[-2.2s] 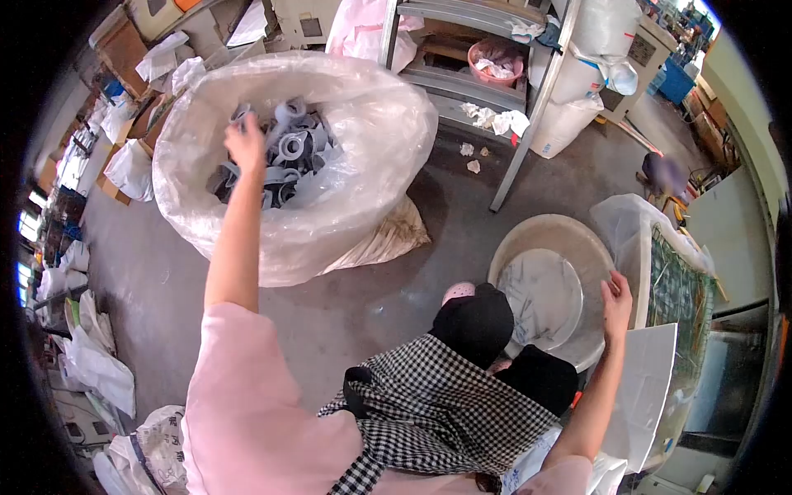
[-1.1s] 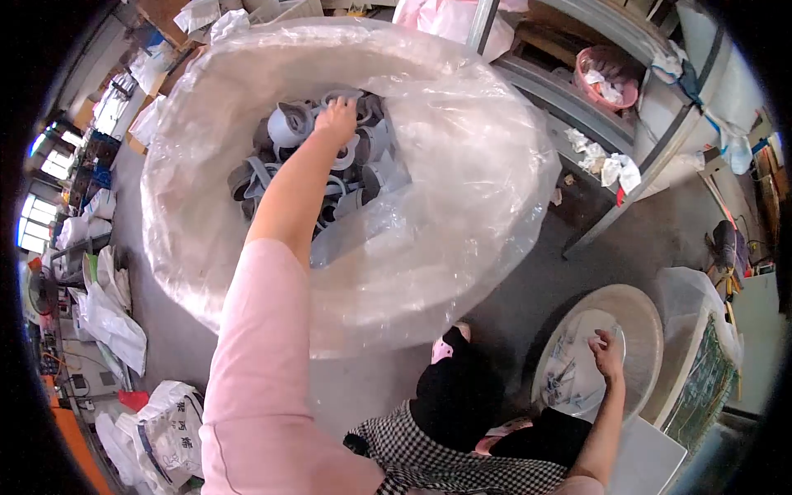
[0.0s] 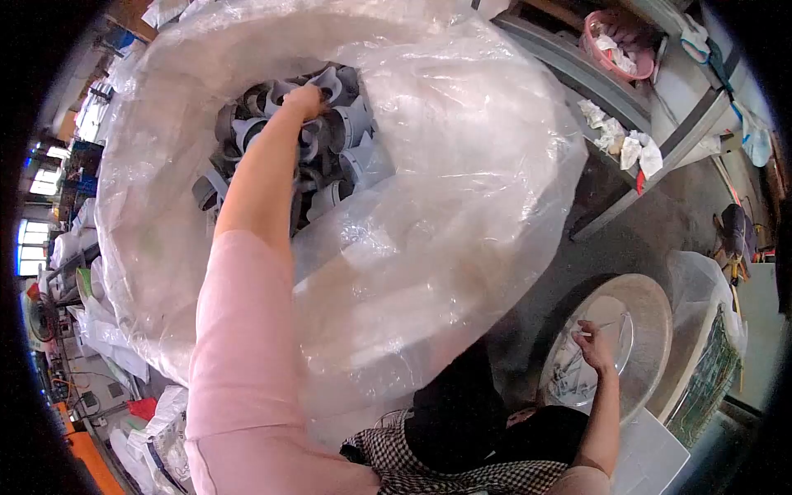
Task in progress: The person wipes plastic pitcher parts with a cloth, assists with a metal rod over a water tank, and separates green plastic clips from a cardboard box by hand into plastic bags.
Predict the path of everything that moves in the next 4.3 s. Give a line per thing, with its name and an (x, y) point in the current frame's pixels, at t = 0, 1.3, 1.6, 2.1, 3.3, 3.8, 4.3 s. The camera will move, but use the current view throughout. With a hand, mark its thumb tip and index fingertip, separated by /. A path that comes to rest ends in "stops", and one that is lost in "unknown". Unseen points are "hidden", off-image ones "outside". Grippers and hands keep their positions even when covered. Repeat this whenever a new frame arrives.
gray-blue plastic pitcher top with handle: (324, 87) (674, 474) (670, 416) (663, 397) (663, 392) (661, 390) (672, 408)
white wiping cloth: (641, 151) (641, 151) (641, 151) (641, 151) (641, 151) (641, 150) (694, 206)
left hand: (321, 108)/(317, 99) (629, 478)/(654, 489) (616, 426)/(635, 427) (643, 201)/(651, 189) (601, 194)/(587, 184) (646, 151)/(655, 133) (698, 197)/(695, 189)
right hand: (573, 335)/(579, 323) (647, 481)/(686, 471) (659, 437)/(676, 418) (654, 416)/(666, 402) (653, 412)/(670, 398) (652, 410)/(669, 397) (668, 426)/(683, 410)

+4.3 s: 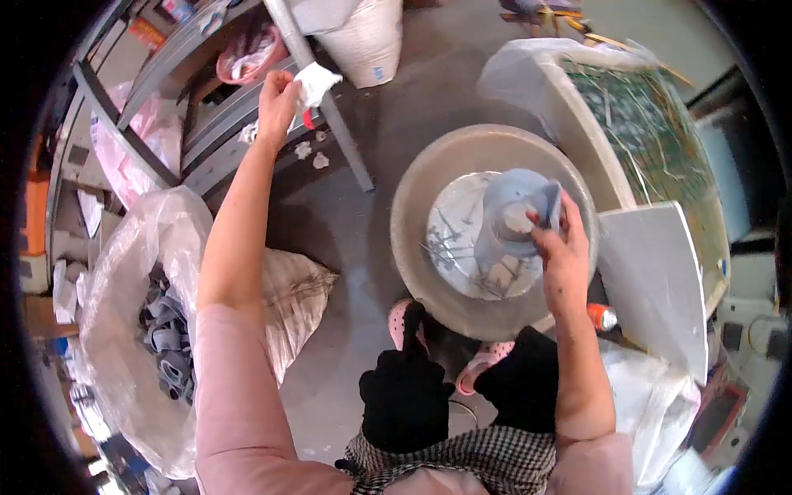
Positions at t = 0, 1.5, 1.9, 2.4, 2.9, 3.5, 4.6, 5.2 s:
gray-blue plastic pitcher top with handle: (520, 213) (580, 348) (581, 348) (607, 353) (642, 339) (648, 386) (643, 396) (652, 389)
white wiping cloth: (316, 84) hidden hidden (615, 298) (628, 297) (674, 369) (666, 379) (651, 400)
left hand: (297, 82)/(294, 81) (610, 317)/(611, 317) (612, 318)/(611, 318) (625, 295)/(624, 291) (638, 302)/(640, 288) (650, 411)/(674, 405) (635, 422)/(666, 415) (630, 436)/(655, 433)
right hand: (536, 234)/(551, 192) (590, 343)/(615, 323) (589, 342)/(616, 322) (613, 359)/(629, 346) (652, 356)/(659, 322) (653, 393)/(678, 358) (650, 404)/(673, 373) (659, 404)/(679, 370)

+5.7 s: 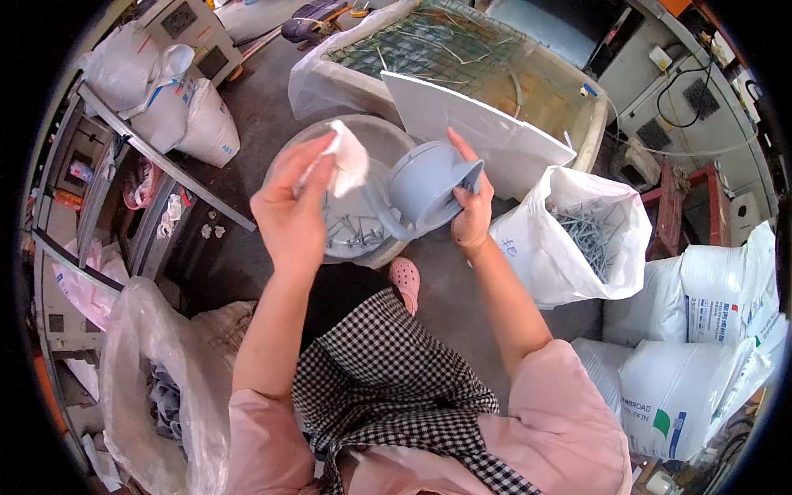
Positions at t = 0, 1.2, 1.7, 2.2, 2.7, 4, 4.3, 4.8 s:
gray-blue plastic pitcher top with handle: (431, 186) (433, 184) (422, 169) (409, 161) (409, 159) (342, 165) (361, 164) (341, 167)
white wiping cloth: (346, 158) (389, 211) (387, 156) (361, 167) (334, 158) (335, 172) (231, 214) (161, 211)
left hand: (323, 159)/(324, 136) (377, 222)/(388, 199) (383, 181)/(395, 159) (354, 166)/(363, 152) (326, 148)/(334, 134) (327, 193)/(338, 177) (220, 210)/(216, 201) (156, 204)/(154, 206)
right hand: (459, 197)/(451, 139) (455, 197)/(480, 136) (446, 173)/(459, 129) (433, 155)/(419, 151) (439, 150)/(409, 151) (335, 211)/(372, 133) (358, 195)/(391, 135) (341, 176)/(357, 147)

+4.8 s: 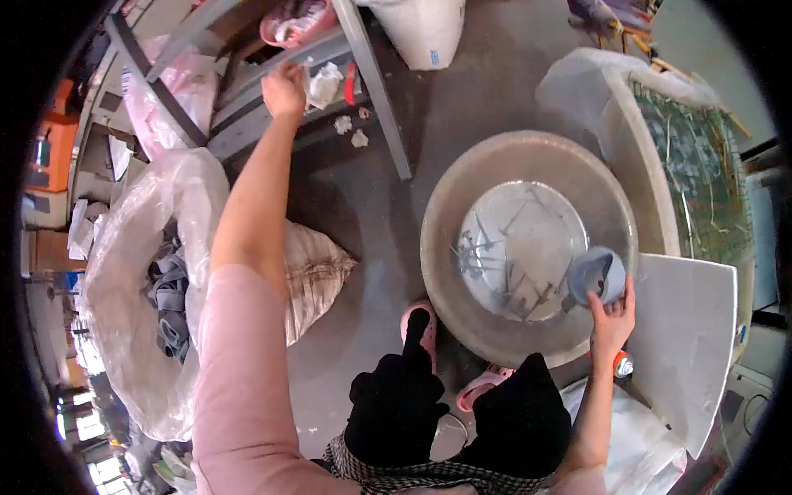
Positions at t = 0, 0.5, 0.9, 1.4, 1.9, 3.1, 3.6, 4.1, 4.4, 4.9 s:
gray-blue plastic pitcher top with handle: (595, 277) (534, 207) (520, 243) (536, 272) (534, 265) (548, 274) (548, 282) (544, 271) (561, 260) (569, 254)
white wiping cloth: (301, 82) (474, 240) (478, 358) (502, 397) (507, 386) (486, 400) (487, 382) (494, 385) (451, 361) (513, 395)
left hand: (300, 68)/(294, 67) (457, 234)/(454, 228) (470, 371)/(473, 347) (489, 423)/(510, 429) (489, 414)/(509, 414) (468, 417)/(495, 385) (505, 416)/(504, 387) (509, 419)/(505, 394) (459, 391)/(434, 347) (516, 421)/(508, 395)
right hand: (589, 295)/(625, 273) (538, 221)/(545, 208) (519, 266)/(557, 243) (530, 296)/(567, 266) (537, 292)/(559, 263) (567, 302)/(563, 272) (553, 315)/(583, 272) (554, 312)/(583, 266) (587, 291)/(572, 261) (591, 285)/(576, 262)

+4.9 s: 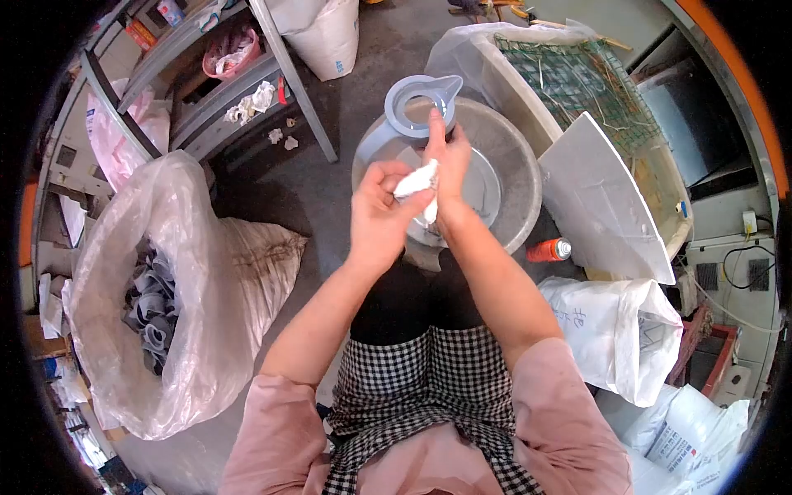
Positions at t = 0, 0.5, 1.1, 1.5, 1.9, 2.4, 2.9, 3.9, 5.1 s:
gray-blue plastic pitcher top with handle: (420, 106) (418, 106) (459, 154) (449, 148) (409, 120) (276, 234) (113, 302) hidden hidden
white wiping cloth: (420, 186) (409, 175) (235, 109) (243, 111) (234, 118) (234, 118) hidden hidden hidden
left hand: (424, 190)/(407, 167) (422, 182)/(401, 161) (235, 109)/(233, 104) (248, 115)/(243, 110) (285, 146)/(275, 126) (232, 305)/(252, 313) (113, 307)/(118, 293) (294, 151)/(263, 116) (641, 242)/(650, 232)
right hand: (434, 111)/(432, 116) (430, 115)/(433, 118) (469, 155)/(465, 162) (461, 148)/(453, 153) (427, 114)/(416, 122) (316, 198)/(306, 212) (492, 253)/(476, 240) (638, 354)/(638, 344) (692, 272)/(693, 265)

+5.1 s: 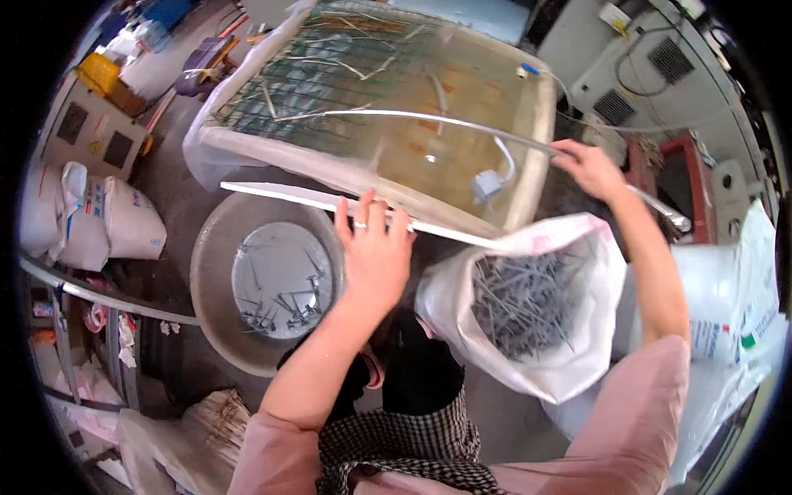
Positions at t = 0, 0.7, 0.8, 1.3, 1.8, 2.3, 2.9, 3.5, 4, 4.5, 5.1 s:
long metal rod: (495, 131) (670, 253) (664, 248) (594, 198) (499, 149) (409, 125) (488, 149) (575, 159) (612, 170) (598, 134) (535, 153)
gray-blue plastic pitcher top with handle: (488, 183) (497, 195) (494, 193) (438, 147) hidden hidden hidden (413, 109) (426, 112) (426, 110) (396, 106)
left hand: (408, 237)/(401, 219) (398, 247)/(393, 225) (396, 247)/(391, 226) (398, 247)/(392, 227) (400, 245)/(391, 228) (400, 241)/(393, 229) (398, 240)/(392, 230) (404, 251)/(396, 231) stops
right hand: (560, 163)/(557, 150) (696, 269)/(695, 260) (685, 263)/(684, 253) (605, 206)/(605, 202) (497, 151)/(500, 149) (431, 137)/(424, 126) (498, 154)/(499, 148) (585, 170)/(583, 160) (628, 187)/(627, 175) (618, 156)/(618, 148) (544, 161)/(544, 157)

